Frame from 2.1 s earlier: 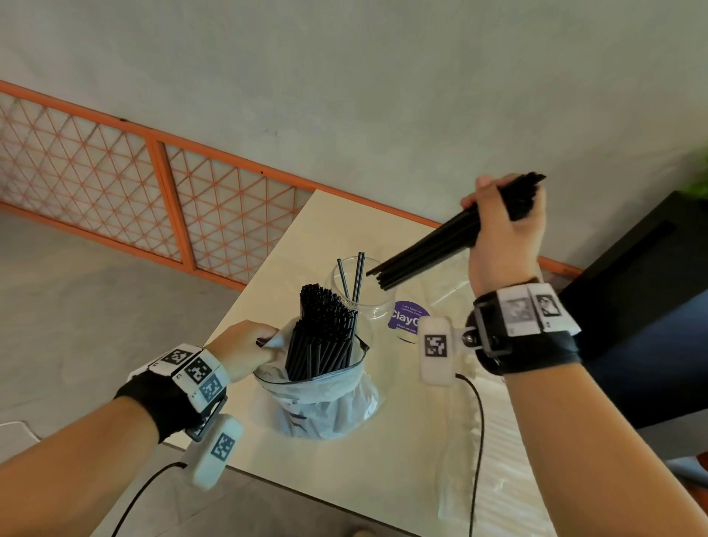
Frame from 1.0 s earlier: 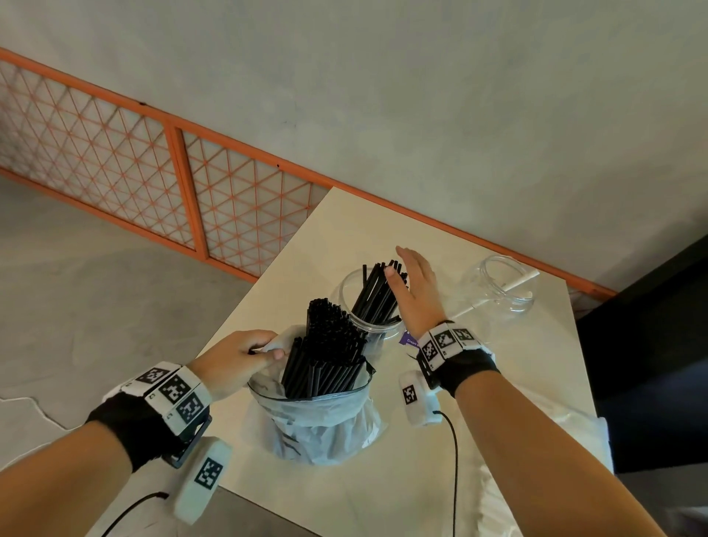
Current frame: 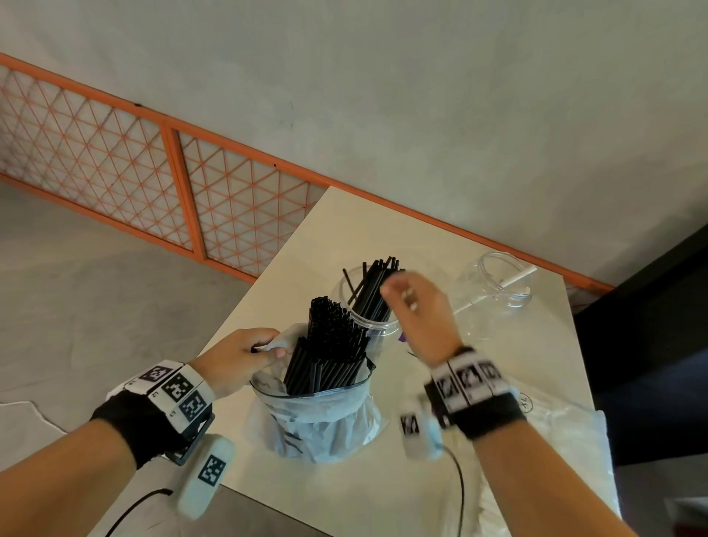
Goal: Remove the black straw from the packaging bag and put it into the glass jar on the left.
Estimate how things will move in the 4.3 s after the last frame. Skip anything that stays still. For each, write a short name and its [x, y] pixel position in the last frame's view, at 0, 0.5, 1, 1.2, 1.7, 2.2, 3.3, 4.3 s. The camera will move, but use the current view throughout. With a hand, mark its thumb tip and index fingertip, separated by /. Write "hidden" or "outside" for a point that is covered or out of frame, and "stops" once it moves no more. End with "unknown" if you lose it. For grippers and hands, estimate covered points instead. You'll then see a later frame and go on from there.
translucent plastic packaging bag: [316, 410] [306, 413] [315, 410] [312, 416] [310, 421] [314, 433] [320, 415] [306, 398]
bunch of black straws: hidden hidden hidden hidden [338, 366] [338, 375] [390, 342] [388, 281]
left hand: [282, 350]/[263, 361] [290, 355]/[285, 364] [265, 362]/[282, 348] [269, 366]/[286, 352] [267, 371]/[274, 363] [284, 363]/[296, 362] [278, 328]/[294, 326] [267, 313]/[284, 314]
right hand: [383, 285]/[382, 283] [339, 387]/[340, 354] [342, 391]/[359, 347] [305, 385]/[347, 318] [314, 383]/[329, 357] [310, 391]/[323, 363] [374, 315]/[375, 320] [373, 264]/[382, 263]

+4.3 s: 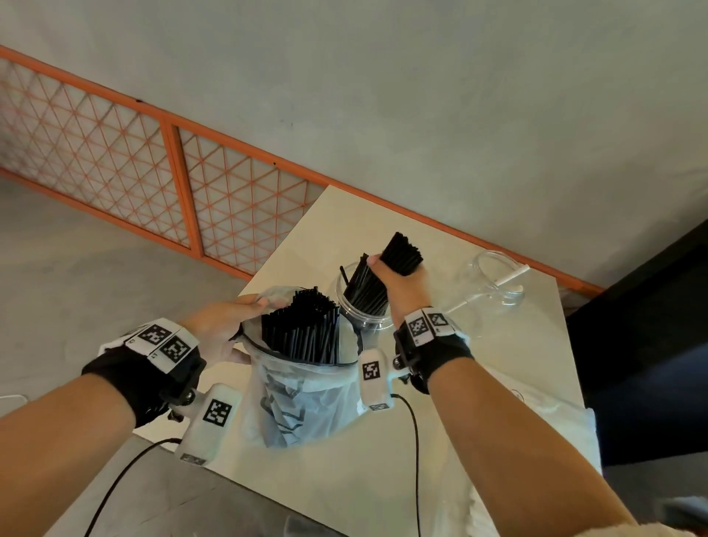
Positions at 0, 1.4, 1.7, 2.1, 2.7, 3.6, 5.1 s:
bunch of black straws: [385, 275] [372, 280] [355, 278] [369, 284] [373, 282] [382, 279] hidden
left hand: [267, 303]/[283, 305] [268, 299]/[281, 302] [268, 297]/[282, 300] [269, 296]/[284, 301] [269, 298]/[287, 301] [268, 298]/[284, 302] [272, 305]/[292, 316]
right hand: [371, 258]/[379, 257] [360, 270]/[385, 237] [334, 271]/[353, 240] [367, 252]/[368, 244] [379, 246]/[373, 242] [406, 249]/[394, 250] [307, 348]/[328, 325]

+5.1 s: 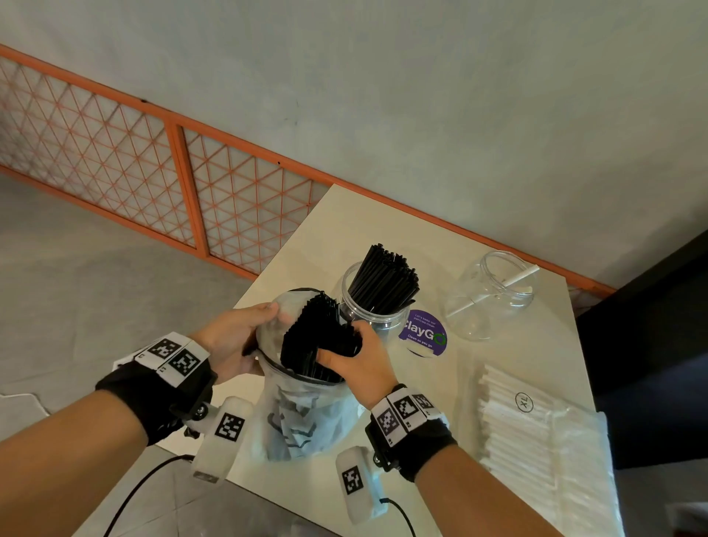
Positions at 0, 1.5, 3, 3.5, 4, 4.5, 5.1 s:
translucent plastic packaging bag: [308, 399] [316, 382] [309, 380] [308, 377] [306, 375] [305, 380] [304, 399]
bunch of black straws: [340, 344] [443, 239] [367, 281] hidden hidden hidden hidden
left hand: [275, 308]/[296, 319] [278, 293]/[293, 306] [270, 292]/[282, 304] [269, 290]/[282, 301] [266, 289]/[281, 300] [266, 288]/[280, 301] [281, 314]/[299, 327]
right hand: [311, 352]/[333, 328] [467, 180]/[473, 180] [371, 261]/[368, 241] [361, 278]/[407, 236] [368, 256]/[385, 238] [332, 338]/[326, 340] [303, 381]/[336, 336]

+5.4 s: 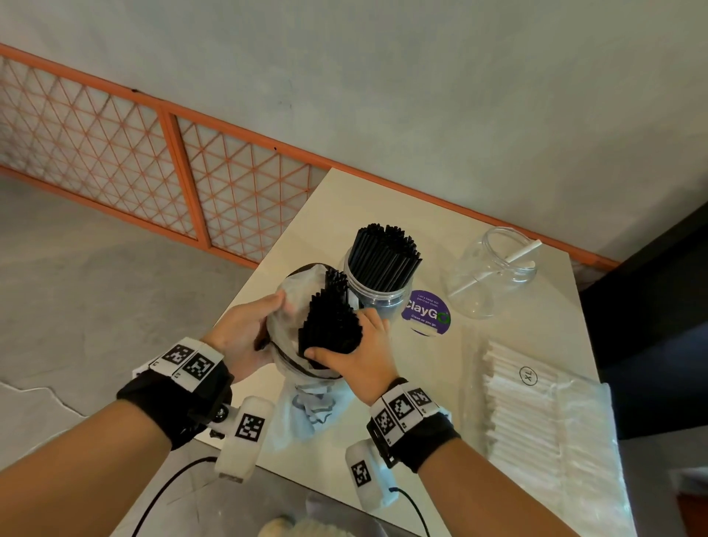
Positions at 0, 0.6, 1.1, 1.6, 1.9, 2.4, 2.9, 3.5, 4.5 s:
translucent plastic packaging bag: [310, 382] [320, 372] [322, 374] [322, 374] [320, 371] [321, 365] stops
bunch of black straws: [334, 331] [383, 305] [371, 308] [367, 301] [373, 303] [405, 261] [463, 223] [411, 230] [378, 256]
left hand: [284, 296]/[307, 304] [275, 288]/[293, 298] [281, 286]/[299, 296] [286, 285]/[303, 295] [280, 282]/[298, 292] [282, 274]/[287, 294] [280, 271]/[287, 292] [278, 276]/[286, 290] [277, 277]/[288, 292]
right hand: [307, 350]/[332, 322] [368, 273]/[369, 289] [355, 282]/[351, 284] [342, 302]/[355, 285] [356, 286]/[368, 281] [408, 211]/[416, 202] [492, 169]/[507, 164] [418, 189]/[435, 177] [378, 268]/[384, 237]

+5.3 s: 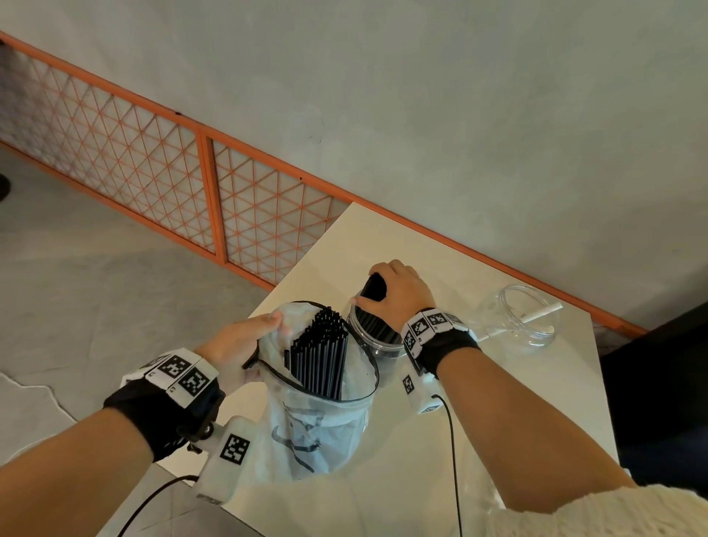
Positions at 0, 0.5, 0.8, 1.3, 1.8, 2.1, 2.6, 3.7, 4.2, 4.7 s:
translucent plastic packaging bag: [314, 412] [314, 409] [311, 408] [312, 409] [313, 411] [313, 411] [313, 411] [306, 430] [316, 427] [311, 422]
bunch of black straws: hidden hidden hidden hidden hidden hidden hidden [359, 368] [387, 351] [419, 317]
left hand: [284, 316]/[290, 334] [282, 312]/[288, 333] [280, 312]/[287, 329] [280, 312]/[288, 331] [281, 315]/[291, 333] [279, 315]/[286, 332] [281, 315]/[289, 332] [283, 331]/[298, 341] [286, 328]/[299, 337] [286, 322]/[292, 339]
right hand: [354, 296]/[371, 273] [356, 291]/[372, 277] [371, 275]/[385, 264] [378, 272]/[376, 263] [375, 309]/[389, 266] [366, 286]/[371, 269] [373, 278]/[378, 246] [326, 371]/[339, 355] [373, 312]/[377, 325] [434, 250]/[442, 257]

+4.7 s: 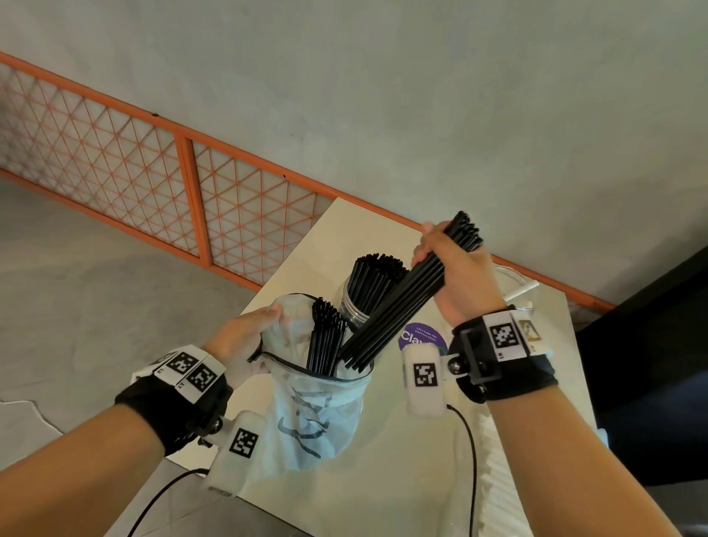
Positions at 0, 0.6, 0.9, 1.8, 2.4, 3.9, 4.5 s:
bunch of black straws: [410, 292] [424, 265] [392, 282] [371, 282] hidden hidden hidden
left hand: [285, 307]/[291, 323] [294, 307]/[293, 321] [280, 306]/[287, 320] [281, 306]/[286, 321] [279, 305]/[291, 319] [272, 300]/[281, 317] [271, 303]/[282, 315]
right hand: [421, 229]/[428, 236] [448, 207]/[451, 220] [383, 245]/[402, 245] [357, 263]/[380, 223] [372, 279]/[371, 264] [351, 263]/[367, 252] [352, 264]/[357, 235]

